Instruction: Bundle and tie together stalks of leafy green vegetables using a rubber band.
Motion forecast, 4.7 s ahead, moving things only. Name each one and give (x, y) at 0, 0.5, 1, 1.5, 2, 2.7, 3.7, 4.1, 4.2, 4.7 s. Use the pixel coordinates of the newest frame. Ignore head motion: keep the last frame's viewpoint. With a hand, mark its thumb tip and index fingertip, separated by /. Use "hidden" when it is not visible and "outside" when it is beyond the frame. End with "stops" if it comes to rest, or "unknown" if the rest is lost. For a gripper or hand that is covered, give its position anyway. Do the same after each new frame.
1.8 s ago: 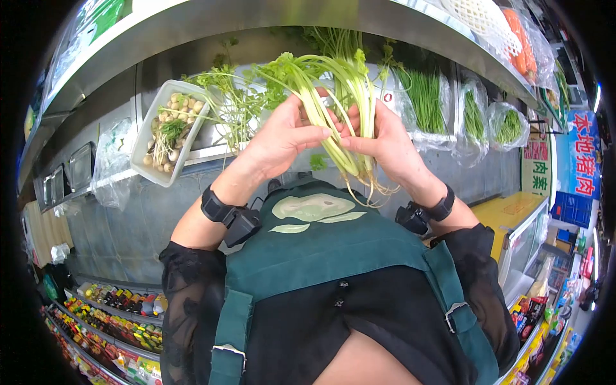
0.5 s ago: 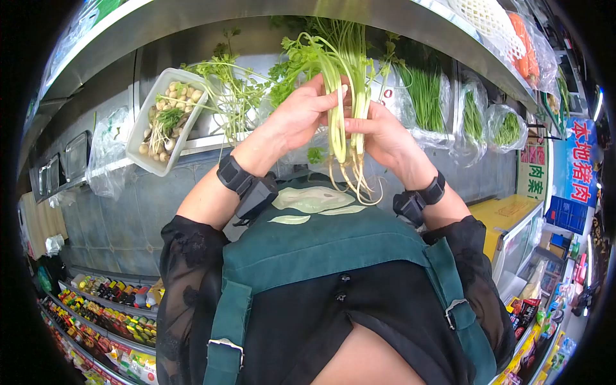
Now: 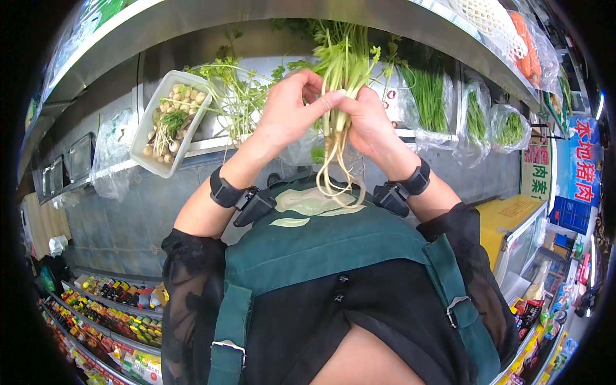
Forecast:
bunch of celery with roots: (341, 87) (337, 75) (366, 66) (411, 59) (360, 131) (346, 98) (358, 67) (361, 66) (361, 65) (358, 72)
small celery sprig: hidden (278, 55) (230, 61) hidden hidden hidden hidden hidden hidden hidden
left hand: (330, 88)/(322, 89) (280, 76)/(294, 92) (234, 67)/(248, 78) (289, 95)/(295, 91) (248, 78)/(312, 67) (220, 77)/(268, 55) (315, 58)/(316, 63) (340, 39)/(341, 36) (335, 28)/(332, 23) (349, 42)/(338, 41)
right hand: (329, 95)/(325, 85) (324, 84)/(325, 78) (376, 84)/(370, 80) (459, 114)/(431, 86) (414, 188)/(404, 158) (449, 154)/(439, 131) (362, 86)/(362, 82) (364, 96)/(361, 90) (363, 98)/(358, 89) (352, 85)/(354, 81)

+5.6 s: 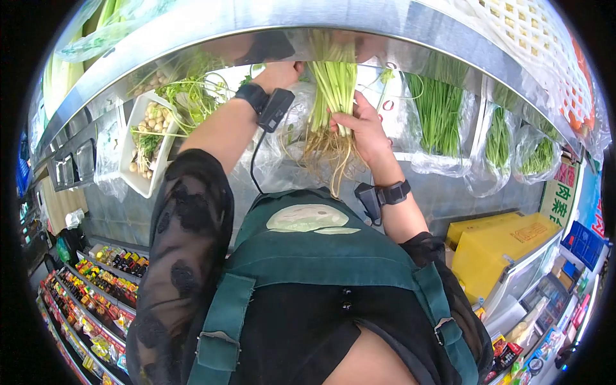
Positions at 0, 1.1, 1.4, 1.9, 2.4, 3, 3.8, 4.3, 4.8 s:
bunch of celery with roots: (335, 89) (332, 87) (331, 90) (333, 87) (332, 82) (322, 90) (246, 120) (233, 118) (253, 113)
left hand: (298, 47)/(302, 53) (325, 102)/(322, 100) (325, 101)/(318, 98) (337, 97)/(335, 101) (347, 97)/(346, 97) (310, 109)/(348, 102) (259, 152)/(288, 143) (234, 176)/(285, 151) (259, 156)/(279, 142)
right hand: (335, 117)/(336, 93) (331, 118)/(339, 109) (336, 121)/(345, 100) (348, 115)/(355, 101) (318, 131)/(344, 103) (299, 180)/(307, 138) (267, 168)/(277, 141) (227, 125)/(229, 98) (250, 139)/(257, 120)

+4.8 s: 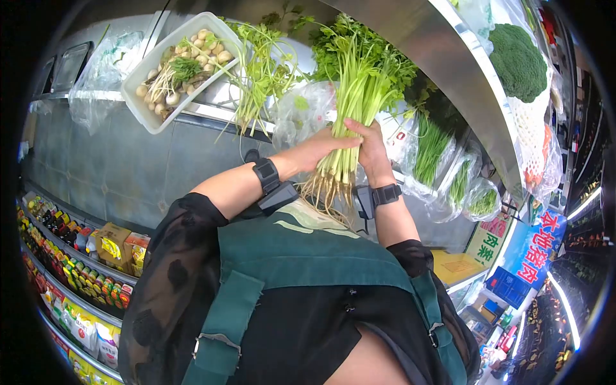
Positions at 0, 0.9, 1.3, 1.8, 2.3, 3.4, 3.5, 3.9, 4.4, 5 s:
bunch of celery with roots: (358, 101) (343, 101) (343, 103) (341, 107) (338, 111) (349, 116) (348, 116) (347, 112) (343, 114) (344, 116)
left hand: (357, 137)/(361, 133) (343, 134)/(343, 129) (333, 125)/(342, 127) (332, 121)/(340, 122) (350, 141)/(349, 121) (340, 137)/(352, 135) (339, 137)/(351, 135) (355, 143)/(360, 134) (344, 138)/(354, 136) (344, 135)/(359, 136)
right hand: (348, 120)/(347, 107) (339, 122)/(341, 111) (344, 120)/(341, 110) (346, 119)/(342, 111) (352, 110)/(338, 105) (372, 146)/(362, 139) (373, 146)/(362, 139) (332, 165)/(367, 137) (344, 165)/(364, 136) (362, 162)/(361, 152)

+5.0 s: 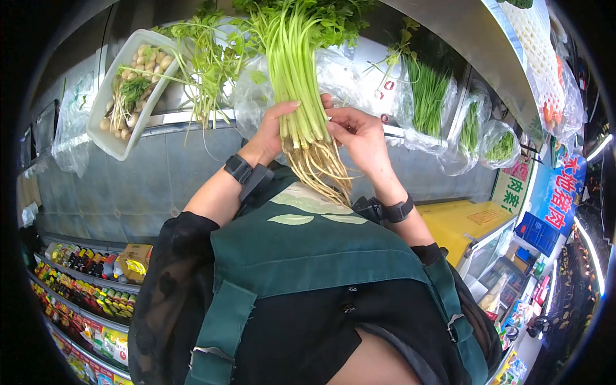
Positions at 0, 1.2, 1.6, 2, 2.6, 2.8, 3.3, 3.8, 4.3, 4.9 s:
bunch of celery with roots: (295, 79) (288, 76) (287, 73) (280, 70) (285, 70) (282, 68) (286, 73) (282, 65) (283, 67) (293, 84)
long thin celery stalk: hidden (399, 64) (484, 72) (442, 19) (466, 124) outside (190, 57) hidden hidden hidden
right hand: (331, 127)/(327, 115) (437, 137)/(417, 116) (564, 265)/(567, 267) (529, 190)/(526, 176) (564, 195)/(567, 165) unknown

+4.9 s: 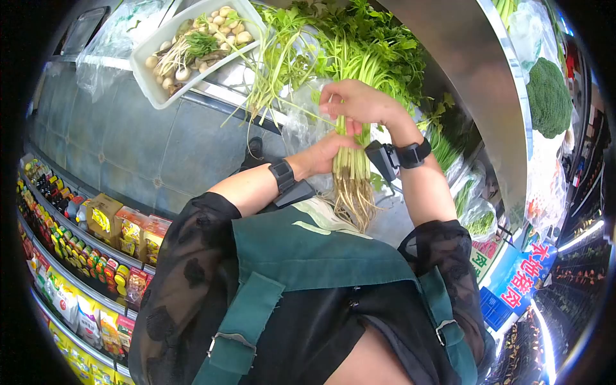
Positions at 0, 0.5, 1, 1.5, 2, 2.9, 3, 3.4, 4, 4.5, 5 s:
bunch of celery with roots: (354, 120) (352, 116) (354, 116) (360, 109) (367, 112) (371, 116) (372, 116) (371, 119) (371, 120) (380, 130) (375, 132)
red rubber band: (412, 146) (412, 146) (412, 146) (412, 146) (418, 153) (380, 146) (380, 145) (385, 148) (387, 148) hidden hidden
left hand: (359, 144)/(366, 134) (359, 143)/(366, 140) (361, 144)/(369, 141) (362, 143)/(367, 137) (369, 143)/(372, 135) (373, 141)/(378, 138) (373, 142)/(379, 139) (371, 145)/(377, 139) (370, 141)/(377, 137) (380, 155)/(383, 148) (370, 136)/(366, 150)
right hand: (326, 118)/(328, 116) (320, 90)/(319, 93) (358, 87)/(349, 66) (413, 157)/(413, 156) (421, 151)/(420, 152) (384, 146)/(385, 145) (384, 145)/(386, 143) (390, 144)/(388, 144) (412, 156)/(391, 139) (394, 181)/(371, 151) (368, 177)/(352, 174)

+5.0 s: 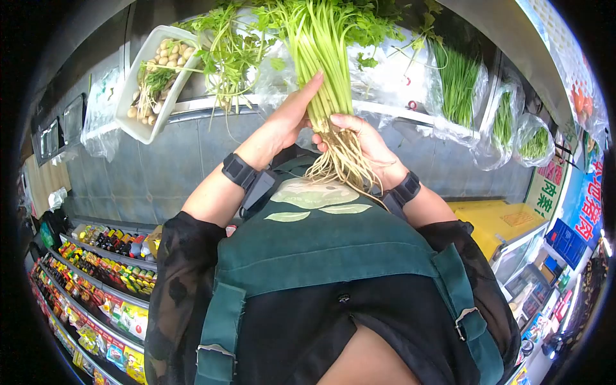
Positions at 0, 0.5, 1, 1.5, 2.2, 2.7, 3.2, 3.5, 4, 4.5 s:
bunch of celery with roots: (323, 67) (319, 64) (328, 76) (322, 73) (327, 72) (332, 76) (328, 63) (327, 58) (326, 52) (308, 53)
red rubber band: hidden hidden hidden hidden (354, 134) (347, 134) (340, 113) (338, 99) (339, 82) (310, 64)
left hand: (319, 74)/(335, 90) (322, 91)/(320, 94) (352, 143)/(344, 130) (335, 149)/(344, 137) (359, 183)/(356, 168) (326, 179)/(322, 167) (317, 124)/(311, 119) (315, 110)/(313, 111) (308, 91)/(301, 90) (297, 81)/(300, 87)
right hand: (332, 118)/(318, 122) (332, 110)/(318, 117) (331, 106)/(312, 114) (332, 105)/(311, 115) (330, 112)/(314, 110) (333, 118)/(321, 108) (337, 109)/(325, 99) (340, 107)/(325, 100) (359, 98)/(336, 89) (365, 75)/(343, 79)

